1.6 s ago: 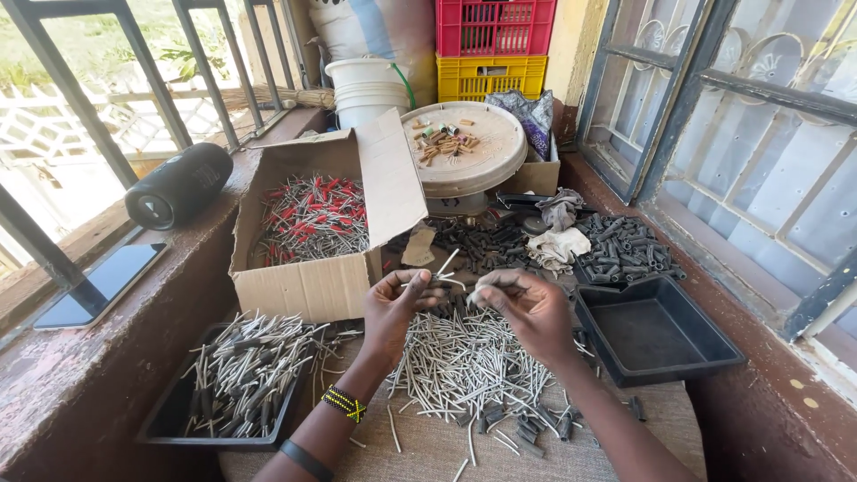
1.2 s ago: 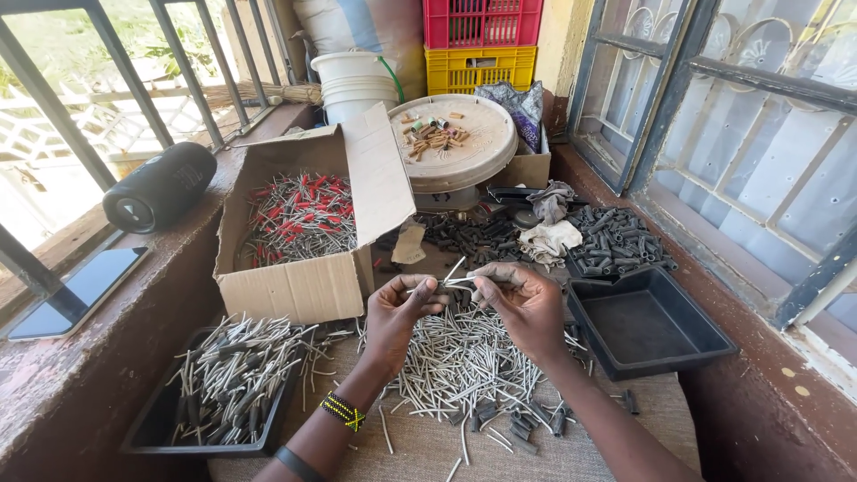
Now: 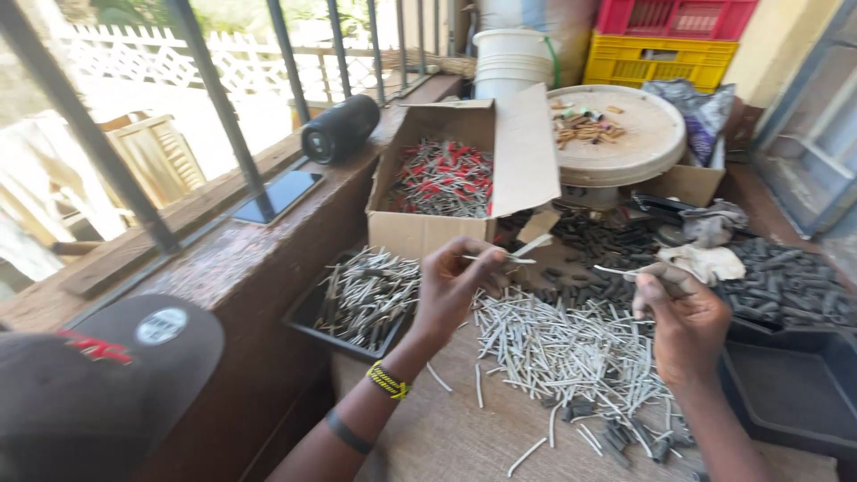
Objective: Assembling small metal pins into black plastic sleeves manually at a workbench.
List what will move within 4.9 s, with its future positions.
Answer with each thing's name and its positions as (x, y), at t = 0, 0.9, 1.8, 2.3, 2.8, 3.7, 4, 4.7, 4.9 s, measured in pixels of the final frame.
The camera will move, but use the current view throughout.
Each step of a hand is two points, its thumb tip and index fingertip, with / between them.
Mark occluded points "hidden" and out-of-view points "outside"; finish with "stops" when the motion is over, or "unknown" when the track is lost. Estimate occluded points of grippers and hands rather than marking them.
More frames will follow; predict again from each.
black plastic sleeve: hidden hidden hidden (548, 266) (555, 272) (578, 287) (588, 294) (567, 284) (568, 282)
thin metal pin: (616, 272) (599, 295) hidden hidden hidden hidden hidden hidden hidden
left hand: (500, 259)/(501, 256) (481, 316)/(486, 312) (547, 273)/(546, 267) (558, 266)/(562, 260) (551, 264)/(558, 254) (571, 281)/(572, 278) (583, 295)/(585, 285) (567, 282)/(568, 272) (565, 284)/(565, 270)
right hand: (641, 280)/(642, 273) (610, 292)/(595, 291) (570, 361)/(562, 319) (583, 325)/(572, 319) (603, 306)/(588, 290) (601, 297)/(600, 295) (603, 301)/(605, 294) (593, 326)/(596, 323) (593, 347)/(588, 338)

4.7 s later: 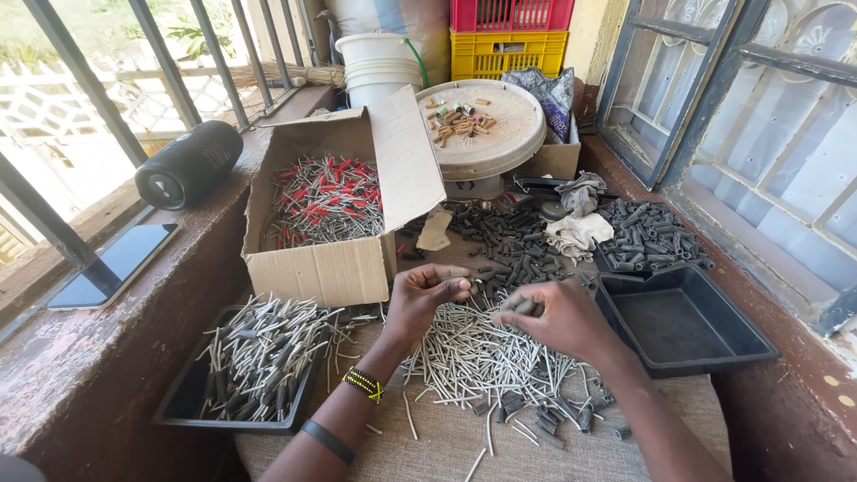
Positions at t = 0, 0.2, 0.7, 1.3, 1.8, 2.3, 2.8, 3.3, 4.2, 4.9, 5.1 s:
thin metal pin: hidden hidden hidden (494, 285) (498, 287) (494, 276) (487, 275) (497, 275) (484, 268) (486, 267) (498, 273)
right hand: (503, 319)/(505, 314) (508, 339)/(501, 331) (519, 342)/(508, 336) (517, 290)/(507, 285) (516, 291)/(505, 286) (512, 278)/(511, 275) (490, 314)/(483, 311) (518, 275)/(517, 272) (466, 357)/(470, 340) (509, 281)/(505, 278) (518, 270)/(515, 264)

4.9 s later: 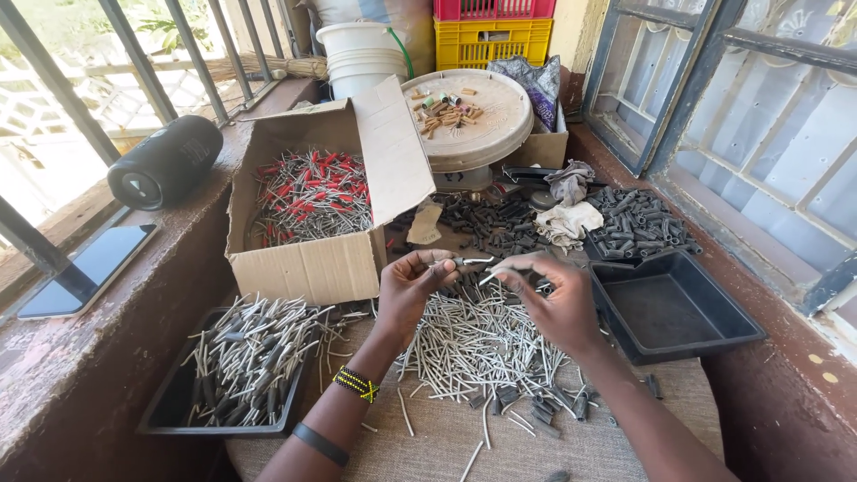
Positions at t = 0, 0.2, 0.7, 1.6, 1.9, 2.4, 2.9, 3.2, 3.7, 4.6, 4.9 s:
black plastic sleeve: (457, 264) (471, 272) (475, 278) (478, 276) (479, 273) (479, 276) (479, 280) (473, 274) (476, 281) (459, 271) (461, 273)
left hand: (455, 263)/(452, 256) (467, 271)/(465, 264) (473, 276)/(469, 269) (478, 277)/(470, 268) (474, 277)/(466, 267) (475, 282)/(467, 267) (479, 283)/(470, 270) (474, 276)/(466, 265) (478, 284)/(467, 268) (456, 277)/(446, 260) (458, 278)/(449, 262)
right hand: (500, 275)/(496, 271) (509, 263)/(506, 257) (512, 274)/(508, 268) (504, 278)/(498, 277) (503, 275)/(492, 269) (514, 277)/(507, 262) (504, 288)/(498, 278) (511, 280)/(504, 273) (503, 286)/(493, 278) (509, 275)/(503, 270) (511, 272)/(505, 270)

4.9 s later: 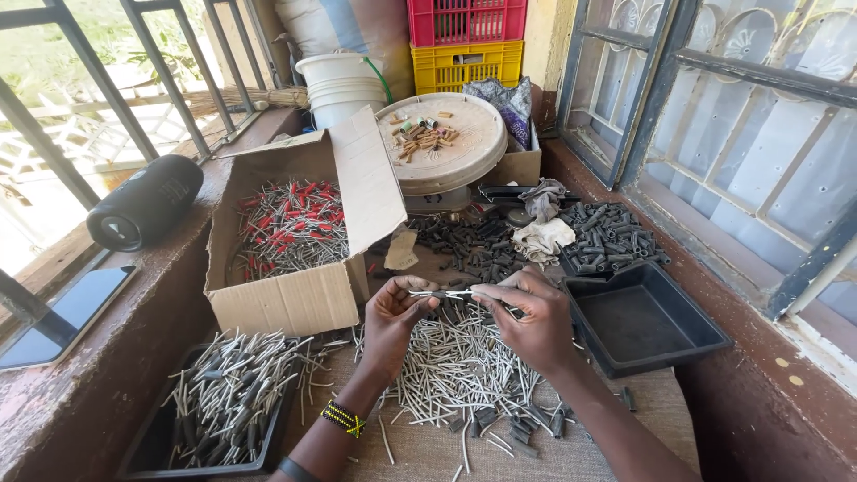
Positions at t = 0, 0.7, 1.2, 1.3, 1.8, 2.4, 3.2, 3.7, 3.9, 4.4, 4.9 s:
left hand: (436, 300)/(427, 285) (431, 295)/(421, 277) (168, 399)/(164, 402) (174, 407)/(165, 416) (408, 323)/(435, 308) (418, 319)/(426, 315) (446, 303)/(444, 277) (443, 299)/(441, 282) stops
right hand: (484, 292)/(478, 291) (466, 304)/(465, 288) (480, 309)/(482, 296) (482, 313)/(478, 299) (487, 295)/(484, 299) (470, 344)/(464, 325) (467, 279)/(462, 273) (457, 280)/(453, 274) (456, 282)/(450, 280) (470, 328)/(469, 319) (472, 287)/(466, 279)

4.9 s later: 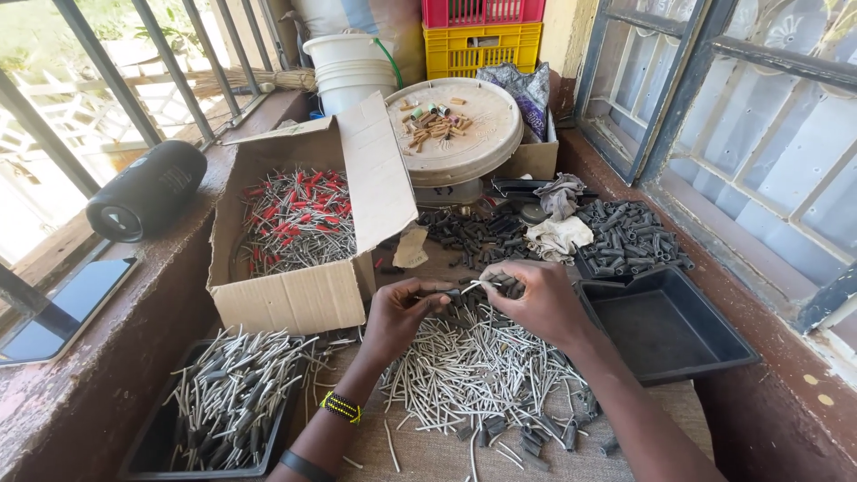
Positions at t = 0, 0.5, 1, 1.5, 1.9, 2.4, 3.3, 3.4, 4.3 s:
black plastic sleeve: (453, 293) (456, 292) (437, 274) stops
thin metal pin: (471, 287) (469, 288) (447, 272) (450, 275) (451, 273) hidden hidden hidden hidden
left hand: (453, 297)/(452, 283) (454, 294)/(451, 282) (429, 276)/(431, 271) stops
right hand: (485, 289)/(479, 280) (478, 291)/(469, 283) (475, 298)/(470, 296) (410, 359)/(402, 352) (409, 384)/(411, 368) (487, 267)/(482, 262) (475, 279)/(481, 269) (456, 312)/(456, 313) (486, 266)/(489, 257)

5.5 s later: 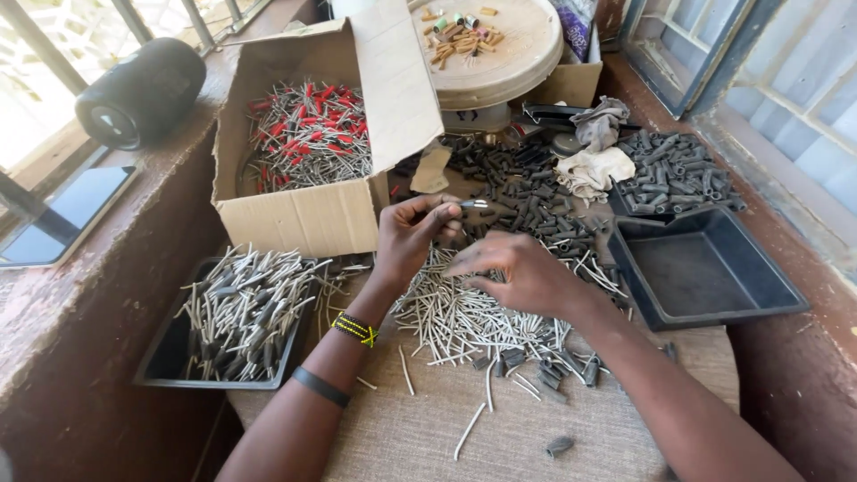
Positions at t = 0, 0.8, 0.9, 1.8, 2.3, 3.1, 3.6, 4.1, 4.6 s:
black plastic sleeve: (466, 204) (468, 207) (469, 207) (477, 218) (466, 205) (472, 214) (484, 219) (488, 224) (481, 216)
left hand: (454, 207)/(456, 201) (456, 208)/(461, 202) (458, 210)/(461, 204) (468, 219)/(469, 210) (458, 212)/(453, 202) (463, 214)/(465, 209) (473, 218)/(470, 216) (481, 222)/(478, 222) (471, 214)/(470, 212)
right hand: (463, 282)/(449, 279) (513, 209)/(512, 201) (508, 208)/(509, 202) (503, 217)/(503, 202) (488, 285)/(486, 282) (509, 215)/(513, 212) (515, 219)/(511, 222) (506, 225)/(505, 229) (492, 226)/(494, 200)

